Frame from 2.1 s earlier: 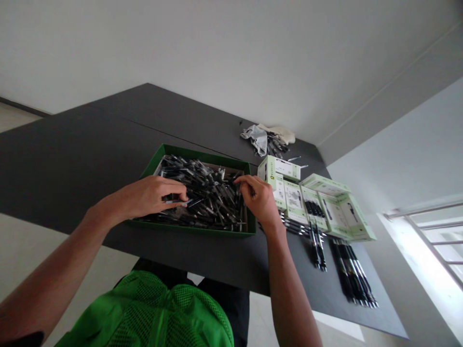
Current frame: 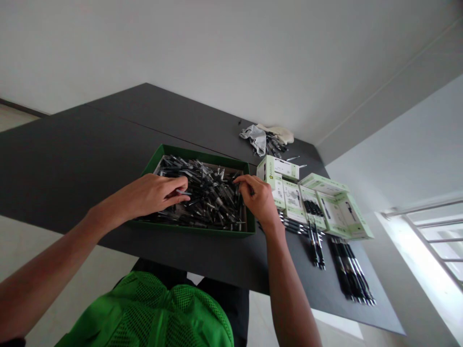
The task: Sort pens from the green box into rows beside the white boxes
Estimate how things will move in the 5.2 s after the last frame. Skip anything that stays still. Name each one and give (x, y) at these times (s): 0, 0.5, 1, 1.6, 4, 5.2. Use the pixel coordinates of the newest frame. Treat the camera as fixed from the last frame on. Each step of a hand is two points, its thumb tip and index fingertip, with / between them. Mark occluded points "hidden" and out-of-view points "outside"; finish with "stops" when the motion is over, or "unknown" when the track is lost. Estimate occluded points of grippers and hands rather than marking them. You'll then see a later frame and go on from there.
left hand: (188, 196)/(178, 196) (185, 200)/(192, 194) (169, 168)/(183, 183) (177, 169)/(187, 169) (163, 208)/(186, 199) (177, 181)/(185, 188)

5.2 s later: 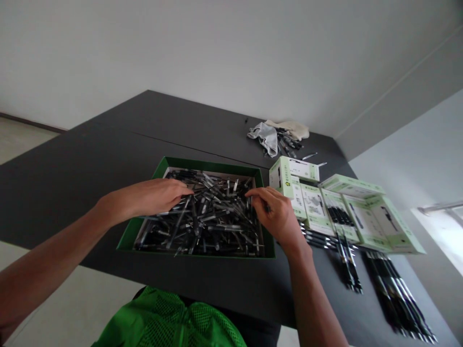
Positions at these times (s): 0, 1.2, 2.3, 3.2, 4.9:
left hand: (182, 197)/(192, 203) (177, 188)/(183, 193) (179, 181)/(177, 187) (178, 178)/(175, 184) (171, 158)/(167, 154)

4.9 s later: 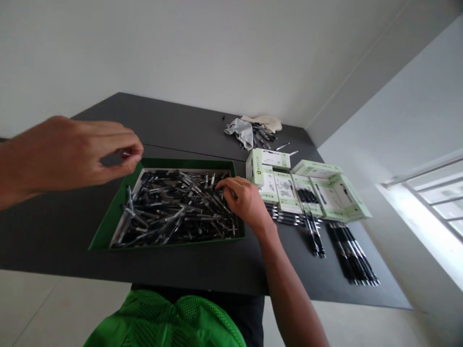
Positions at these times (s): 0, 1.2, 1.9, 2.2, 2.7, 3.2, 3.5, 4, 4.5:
left hand: (135, 157)/(133, 155) (154, 196)/(165, 178) (159, 174)/(170, 165) (174, 162)/(183, 157) (172, 170)/(180, 164) stops
right hand: (226, 186)/(216, 189) (289, 196)/(288, 199) (283, 188)/(292, 180) (202, 185)/(198, 181) (162, 207)/(150, 221) unknown

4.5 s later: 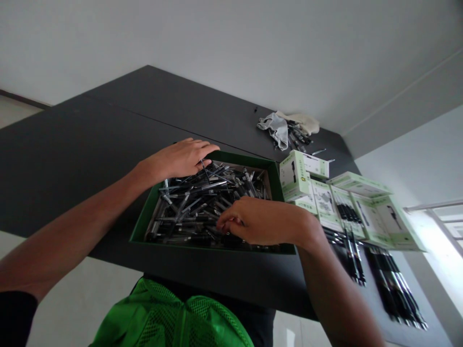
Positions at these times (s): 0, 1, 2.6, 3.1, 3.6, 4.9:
right hand: (228, 227)/(212, 235) (224, 221)/(221, 229) (356, 181)/(371, 184) (324, 184)/(330, 194) (330, 177)/(337, 187) (266, 185)/(257, 190)

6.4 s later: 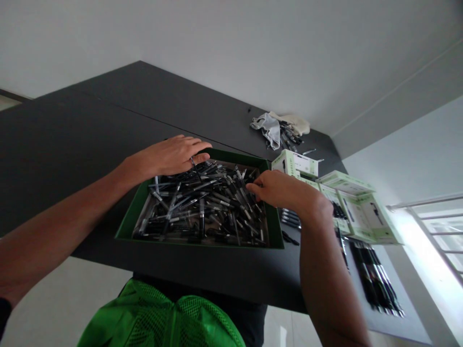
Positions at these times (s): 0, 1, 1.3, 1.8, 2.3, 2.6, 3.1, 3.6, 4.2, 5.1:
right hand: (248, 185)/(255, 197) (247, 185)/(255, 194) (247, 185)/(255, 194) (246, 185)/(254, 195) (244, 187)/(252, 195) (244, 186)/(252, 197) (244, 186)/(252, 196) (243, 186)/(252, 196) (243, 186)/(252, 196) (236, 192)/(245, 203)

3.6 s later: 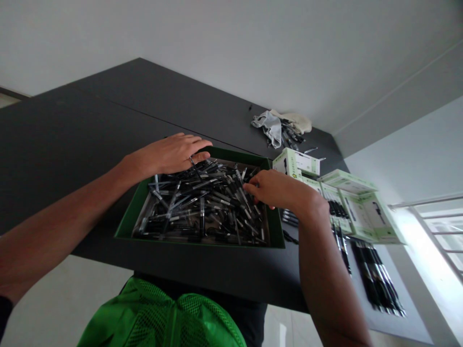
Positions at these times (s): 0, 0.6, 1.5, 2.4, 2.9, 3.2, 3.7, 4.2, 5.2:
right hand: (244, 185)/(252, 195) (244, 185)/(253, 195) (236, 191)/(245, 202) (249, 188)/(251, 199) (247, 184)/(232, 191) (249, 187)/(248, 195) (247, 186)/(244, 189) (244, 184)/(229, 183) (250, 182)/(238, 188)

